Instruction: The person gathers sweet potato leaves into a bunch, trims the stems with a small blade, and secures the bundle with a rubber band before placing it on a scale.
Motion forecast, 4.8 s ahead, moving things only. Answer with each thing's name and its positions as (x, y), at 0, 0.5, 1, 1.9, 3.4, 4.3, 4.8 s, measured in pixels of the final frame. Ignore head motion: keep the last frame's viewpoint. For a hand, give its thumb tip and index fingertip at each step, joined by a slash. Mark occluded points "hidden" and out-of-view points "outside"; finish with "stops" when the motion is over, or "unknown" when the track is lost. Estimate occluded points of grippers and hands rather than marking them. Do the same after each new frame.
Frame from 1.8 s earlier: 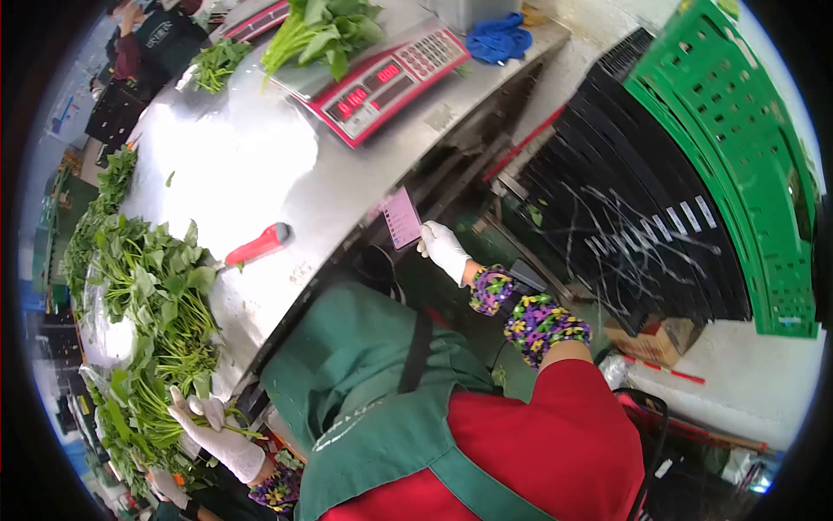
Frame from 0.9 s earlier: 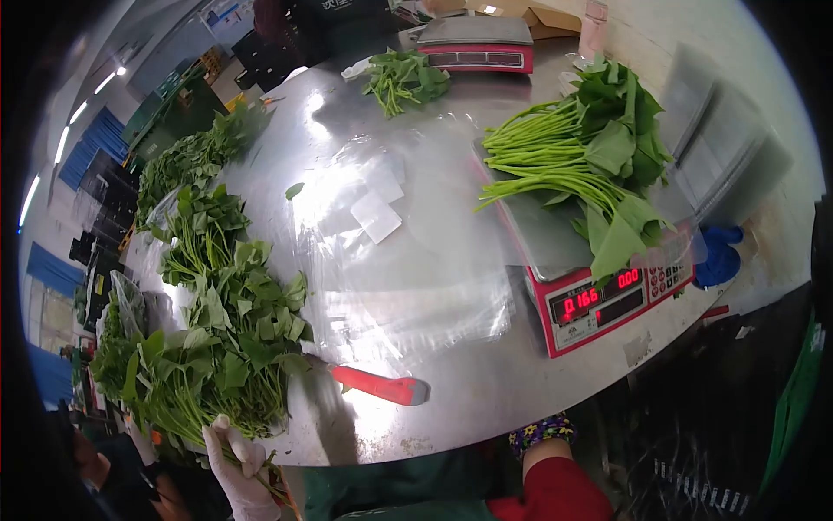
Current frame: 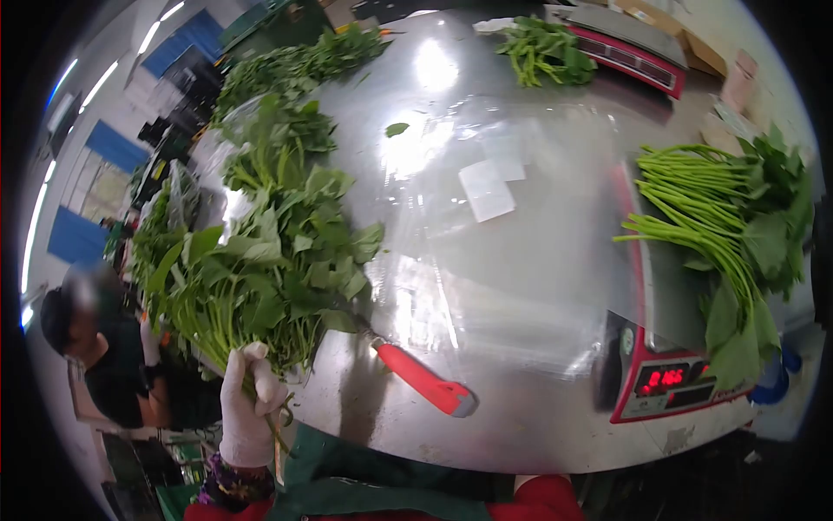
bunch of sweet potato leaves: (208, 306) (189, 312) (150, 388) (181, 403) (176, 415) (201, 408) (184, 420)
sweet potato stem with leaves: hidden hidden hidden hidden hidden (186, 358) (179, 387)
left hand: (231, 349)/(261, 352) (219, 358)/(249, 354) (171, 405)/(193, 394) (194, 405)/(200, 392) (191, 414)/(199, 412) (224, 426)/(231, 417) (194, 420)/(206, 404)
right hand: (526, 313)/(530, 310) (524, 329)/(529, 325) (488, 456)/(491, 452) (242, 401)/(241, 388) (227, 377)/(228, 375) (209, 399)/(214, 405) (213, 434)/(216, 430)

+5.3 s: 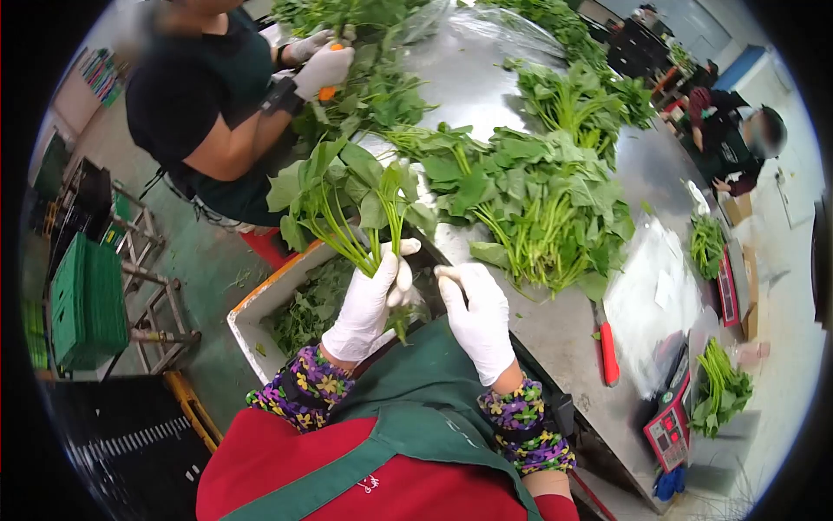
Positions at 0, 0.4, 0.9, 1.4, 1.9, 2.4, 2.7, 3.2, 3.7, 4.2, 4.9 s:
bunch of sweet potato leaves: (341, 208) (408, 216) (360, 232) (361, 233) (396, 232) (392, 230) (327, 229) (335, 211) (357, 216) (366, 221) (334, 223)
long leafy sweet potato stem: hidden hidden (527, 216) (526, 196) (435, 216) (478, 214) (487, 197) (407, 221) (416, 235) (420, 246) (422, 226)
left hand: (386, 248)/(410, 242) (425, 267)/(441, 279) (395, 257)/(421, 262) (410, 254)/(425, 255) (452, 274)/(457, 274) (448, 276)/(452, 274) (378, 250)/(386, 247) (392, 242)/(396, 241) (415, 257)/(410, 262) (403, 251)/(415, 256) (395, 249)/(405, 250)
right hand: (443, 281)/(445, 274) (462, 278)/(465, 264) (512, 277)/(523, 265) (544, 279)/(535, 284) (455, 301)/(452, 302) (462, 277)/(452, 284) (467, 279)/(457, 286) (438, 309)/(440, 307) (420, 299)/(435, 291) (443, 292)/(444, 284) (431, 292)/(430, 294)

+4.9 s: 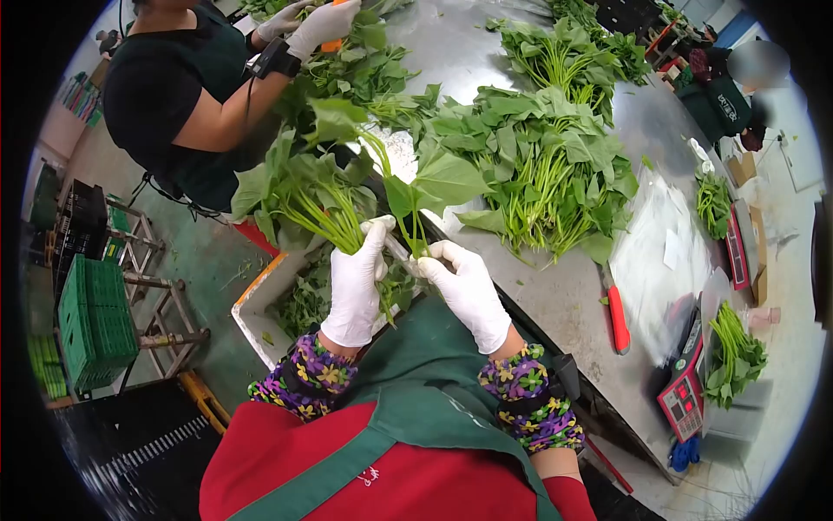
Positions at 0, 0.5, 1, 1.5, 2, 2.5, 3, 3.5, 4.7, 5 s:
bunch of sweet potato leaves: (312, 202) (323, 207) (296, 194) (314, 200) (315, 193) (313, 204) (332, 195) (353, 192) (358, 193) (351, 198)
long leafy sweet potato stem: (406, 195) (359, 208) (336, 188) (341, 200) (361, 189) (391, 168) (370, 195) hidden hidden hidden
left hand: (378, 223)/(390, 222) (389, 232)/(398, 232) (359, 229)/(361, 226) (354, 217)/(364, 220) (375, 224)/(385, 219) (355, 219)/(381, 209) (372, 229)/(401, 230) (399, 240)/(414, 243) (394, 226)/(414, 229) (389, 223)/(408, 225)
right hand: (421, 264)/(420, 266) (441, 232)/(430, 235) (406, 250)/(414, 240) (419, 245)/(414, 248) (399, 272)/(406, 262) (432, 274)/(419, 291) (414, 302)/(409, 318) (432, 251)/(430, 232) (513, 228)/(529, 222) (598, 224)/(590, 217)

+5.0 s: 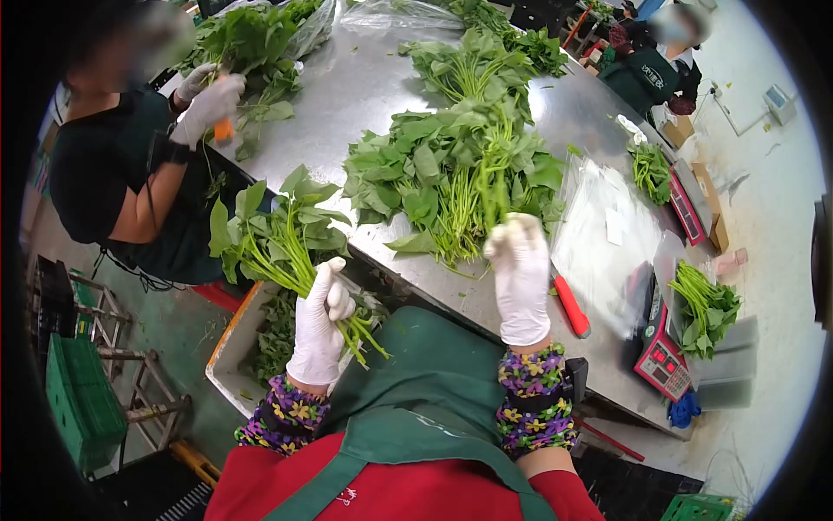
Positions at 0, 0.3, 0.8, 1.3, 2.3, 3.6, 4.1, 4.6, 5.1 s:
bunch of sweet potato leaves: (284, 247) (285, 245) (348, 206) (258, 234) (269, 249) (230, 257) (273, 244) (296, 244) (273, 243)
sweet potato stem with leaves: (495, 169) (465, 189) (446, 199) (560, 122) (323, 230) hidden hidden hidden hidden
sweet potato shoot with small leaves: hidden hidden hidden (328, 191) hidden (267, 221) (330, 228) (342, 227) (335, 228)
left hand: (322, 264)/(340, 263) (343, 262)/(349, 262) (419, 232)/(411, 232) (325, 236)/(318, 236) (329, 260)/(321, 259) (286, 257)/(280, 254) (329, 277)/(327, 271) (340, 281)/(341, 277) (330, 273)/(326, 267)
right hand: (516, 223)/(509, 219) (467, 238)/(466, 235) (463, 256)/(463, 252) (607, 228)/(609, 213) (378, 267)/(382, 273) (357, 291)/(367, 273) (354, 249)/(345, 242) (354, 280)/(350, 272) (357, 284)/(366, 292)

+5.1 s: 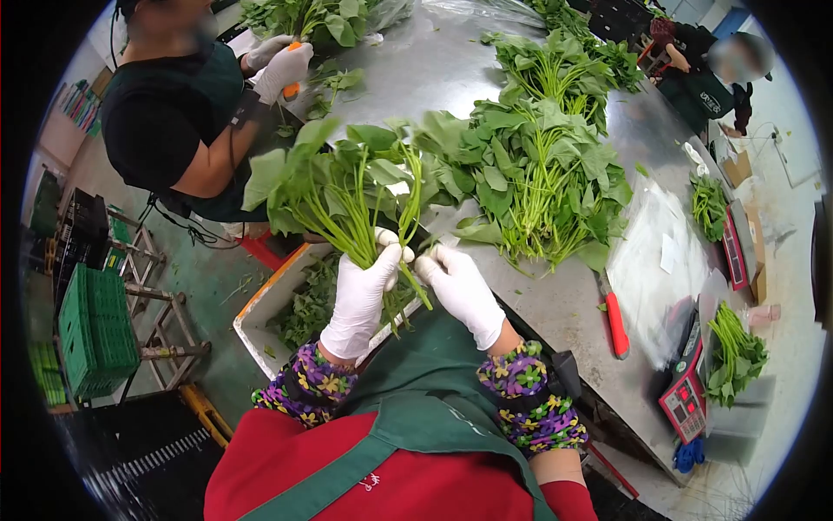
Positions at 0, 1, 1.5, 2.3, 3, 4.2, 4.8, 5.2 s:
bunch of sweet potato leaves: (341, 206) (325, 201) (337, 193) (338, 191) (335, 209) (346, 208) (359, 209) (358, 201)
sweet potato shoot with small leaves: (410, 202) (426, 189) (421, 204) (420, 212) (387, 207) hidden hidden hidden
left hand: (397, 246)/(393, 240) (405, 240)/(395, 232) (408, 241)/(401, 230) (400, 238)/(395, 232) (397, 242)/(393, 228) (395, 244)/(398, 229) (407, 256)/(413, 228) (407, 256)/(410, 248)
right hand: (419, 262)/(426, 272) (422, 271)/(424, 268) (418, 294)/(415, 301) (423, 286)/(427, 289) (423, 272)/(421, 262) (410, 275)/(409, 274) (423, 274)/(428, 271) (436, 264)/(440, 253)

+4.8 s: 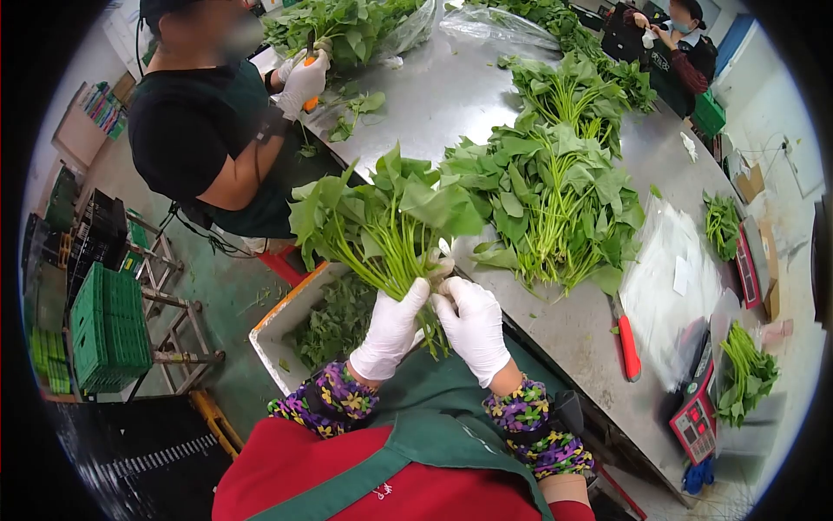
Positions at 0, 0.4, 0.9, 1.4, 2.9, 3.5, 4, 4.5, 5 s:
bunch of sweet potato leaves: (380, 232) (379, 224) (385, 227) (370, 236) (386, 232) (351, 236) (371, 229) stops
sweet potato stem with leaves: hidden hidden hidden (580, 186) (439, 226) (431, 218) (424, 212) (415, 243) hidden
left hand: (426, 278)/(431, 252) (425, 279)/(428, 271) (427, 266)/(440, 275) (411, 263)/(423, 266) (436, 273)/(435, 265) (398, 250)/(396, 250) (421, 265)/(424, 258) (412, 262)/(422, 254) (398, 254)/(410, 250)
right hand: (440, 296)/(445, 293) (453, 287)/(457, 277) (519, 269)/(520, 259) (587, 216)/(573, 227) (439, 270)/(435, 266) (465, 289)/(463, 286) (445, 293)/(449, 301) (441, 307)/(443, 313) (449, 303)/(446, 308)

